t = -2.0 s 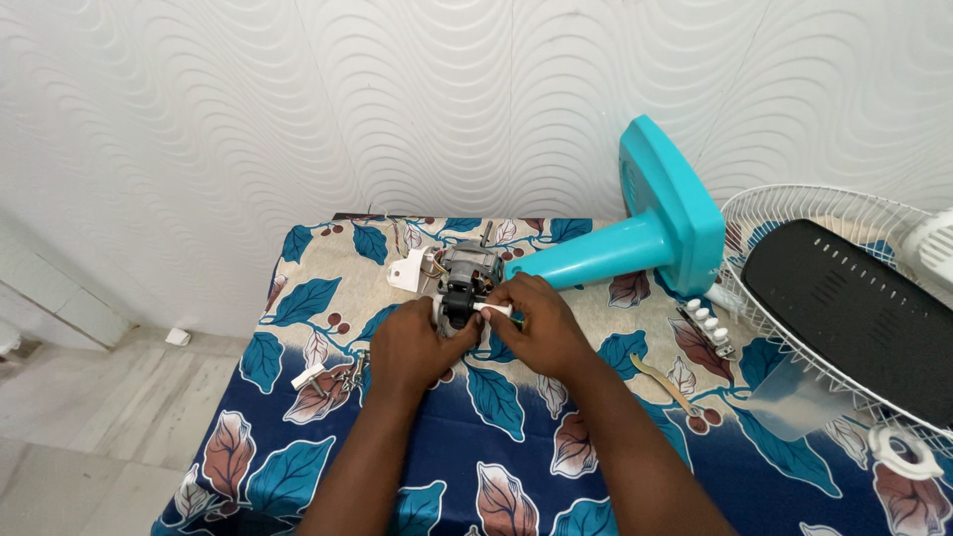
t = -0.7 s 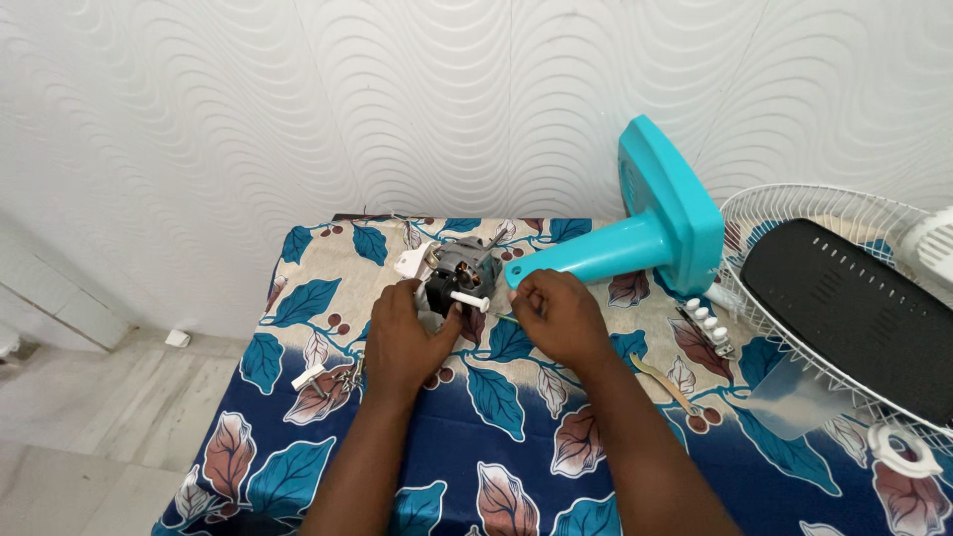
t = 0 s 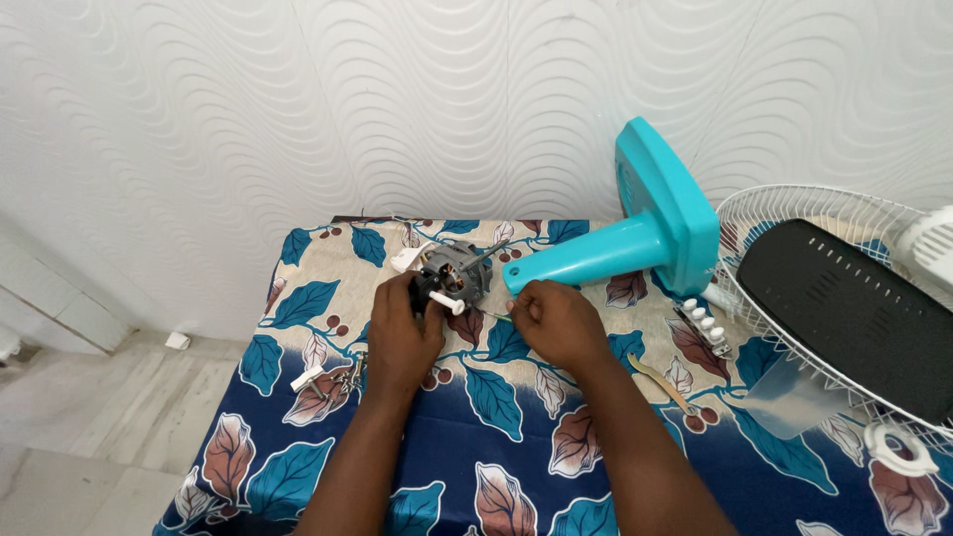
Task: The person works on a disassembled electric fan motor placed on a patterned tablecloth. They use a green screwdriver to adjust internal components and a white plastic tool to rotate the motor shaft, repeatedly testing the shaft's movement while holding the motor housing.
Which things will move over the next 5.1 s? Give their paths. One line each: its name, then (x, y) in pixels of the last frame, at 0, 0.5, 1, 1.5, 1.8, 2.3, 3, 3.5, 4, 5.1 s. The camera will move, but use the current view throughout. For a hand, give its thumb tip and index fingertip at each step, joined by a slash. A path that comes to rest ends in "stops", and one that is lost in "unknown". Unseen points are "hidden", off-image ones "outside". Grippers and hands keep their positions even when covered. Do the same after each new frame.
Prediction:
grey metal fan motor with black gearbox and white knob: (451, 275) (429, 276) (421, 281) (427, 282) (438, 290) (439, 291) (445, 294) (449, 296) (452, 299) (456, 291)
left hand: (436, 301)/(413, 274) (415, 285)/(385, 272) (393, 280)/(373, 268) (387, 279)/(379, 267) (402, 284)/(394, 266) (403, 285)/(397, 268) (412, 287)/(398, 264) (415, 291)/(403, 276) (412, 292)/(411, 271) (429, 303)/(421, 275)
right hand: (510, 309)/(524, 314) (506, 316)/(523, 315) (508, 315)/(523, 314) (510, 298)/(522, 267) (506, 294)/(508, 277) (503, 288)/(509, 293) (503, 294)/(512, 299) (502, 295)/(512, 297) (488, 314)/(510, 308) (507, 280)/(518, 267)

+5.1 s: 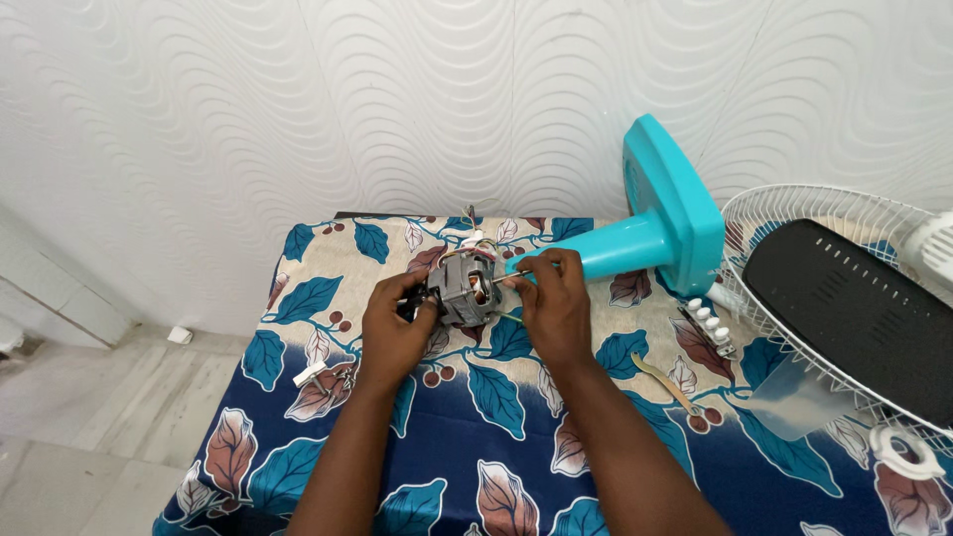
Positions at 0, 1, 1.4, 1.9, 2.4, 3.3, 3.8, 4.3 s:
grey metal fan motor with black gearbox and white knob: (459, 289) (450, 280) (447, 274) stops
left hand: (431, 301)/(423, 273) (430, 298)/(414, 271) (435, 294)/(417, 269) (431, 286)/(415, 269) (398, 262)/(408, 280) stops
right hand: (509, 278)/(521, 265) (517, 281)/(520, 264) (514, 287)/(517, 279) (503, 324)/(498, 308) (505, 310)/(499, 290) (513, 331)/(507, 308) (519, 331)/(514, 310) (517, 329)/(514, 313)

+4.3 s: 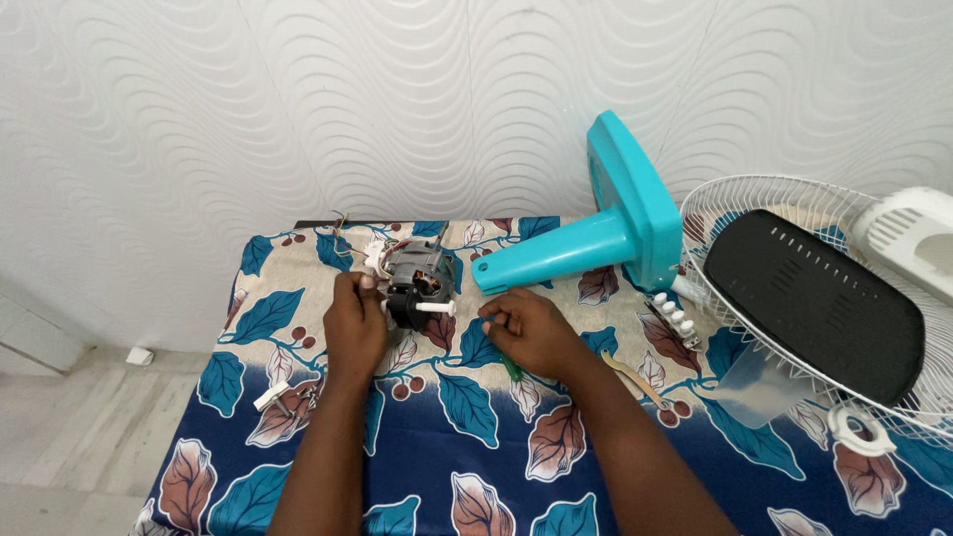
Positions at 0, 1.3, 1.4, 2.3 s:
left hand: (368, 276)/(370, 282) (381, 284)/(380, 283) (381, 285)/(380, 282) (384, 304)/(392, 290)

